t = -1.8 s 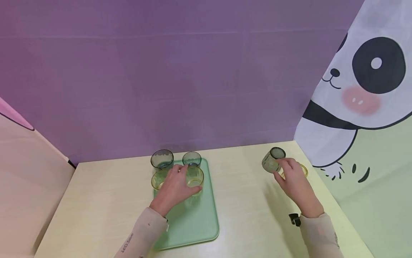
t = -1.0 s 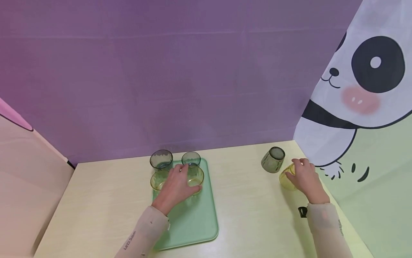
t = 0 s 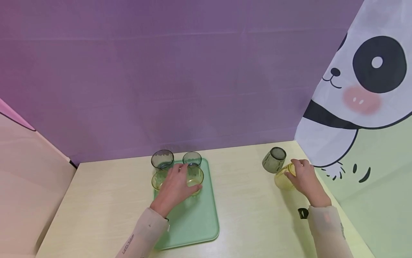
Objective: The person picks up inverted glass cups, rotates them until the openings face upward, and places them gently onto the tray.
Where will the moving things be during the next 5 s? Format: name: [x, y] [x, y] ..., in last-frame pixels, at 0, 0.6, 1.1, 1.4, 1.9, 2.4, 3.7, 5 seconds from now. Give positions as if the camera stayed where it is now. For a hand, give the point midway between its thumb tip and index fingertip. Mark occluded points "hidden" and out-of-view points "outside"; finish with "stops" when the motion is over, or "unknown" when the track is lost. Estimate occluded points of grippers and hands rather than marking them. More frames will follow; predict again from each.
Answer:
yellow glass cup: [286, 177] [273, 177] [262, 179] [258, 179] [247, 181] [237, 185] [223, 185] [202, 191]
left hand: [189, 173] [193, 173] [198, 176] [198, 178] [202, 179] [203, 182] [208, 184] [199, 186]
right hand: [281, 167] [270, 167] [262, 169] [258, 169] [252, 172] [242, 176] [229, 177] [231, 179]

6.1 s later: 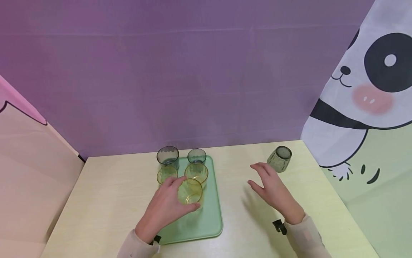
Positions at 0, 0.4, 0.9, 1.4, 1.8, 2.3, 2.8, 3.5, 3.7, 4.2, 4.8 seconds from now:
yellow glass cup: [191, 195] [180, 197] [171, 198] [167, 200] stops
smoky gray glass cup: [279, 159] [279, 159] [279, 159] [279, 159] [277, 159] [277, 160] [277, 160] [273, 160] [271, 162] [262, 164] [250, 168]
left hand: [187, 189] [178, 191] [169, 192] [165, 193] [165, 194] [166, 195] [165, 192] [169, 183] [172, 183] [176, 184] [181, 184]
right hand: [244, 173] [254, 165] [264, 159] [271, 156] [274, 153] [271, 149] [271, 150] [270, 151] [269, 152] [264, 155] [254, 161]

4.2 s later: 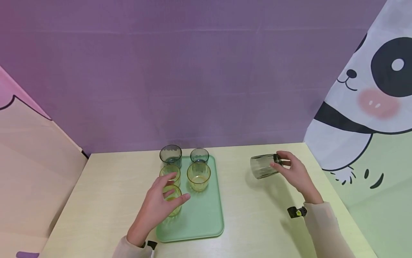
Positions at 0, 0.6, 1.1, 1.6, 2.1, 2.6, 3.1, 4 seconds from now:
smoky gray glass cup: [265, 166] [254, 169] [244, 178] [233, 185] [226, 188] [224, 189] [218, 190] [207, 196]
left hand: [179, 182] [184, 183] [193, 182] [203, 185] [208, 186] [208, 187] [205, 187] [202, 191]
right hand: [266, 156] [257, 162] [249, 169] [239, 176] [231, 179] [229, 180] [231, 179] [240, 177]

